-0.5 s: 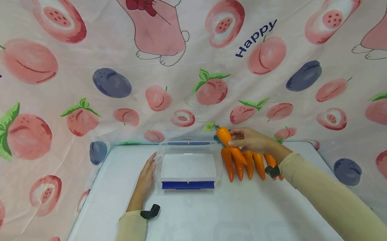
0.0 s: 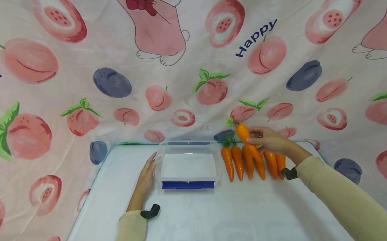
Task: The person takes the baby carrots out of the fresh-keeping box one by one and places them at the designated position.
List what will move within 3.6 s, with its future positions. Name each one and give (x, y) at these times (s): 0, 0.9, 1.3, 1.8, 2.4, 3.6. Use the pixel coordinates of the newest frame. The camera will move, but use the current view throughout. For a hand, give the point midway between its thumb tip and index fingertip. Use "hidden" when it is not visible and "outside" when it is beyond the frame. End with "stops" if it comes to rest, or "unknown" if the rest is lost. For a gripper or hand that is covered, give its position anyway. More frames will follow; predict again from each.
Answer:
orange toy carrot: (249, 141) (280, 141) (287, 144) (292, 149) (290, 157) (287, 162)
right hand: (245, 137) (278, 134) (287, 137) (291, 144) (291, 149) (288, 156)

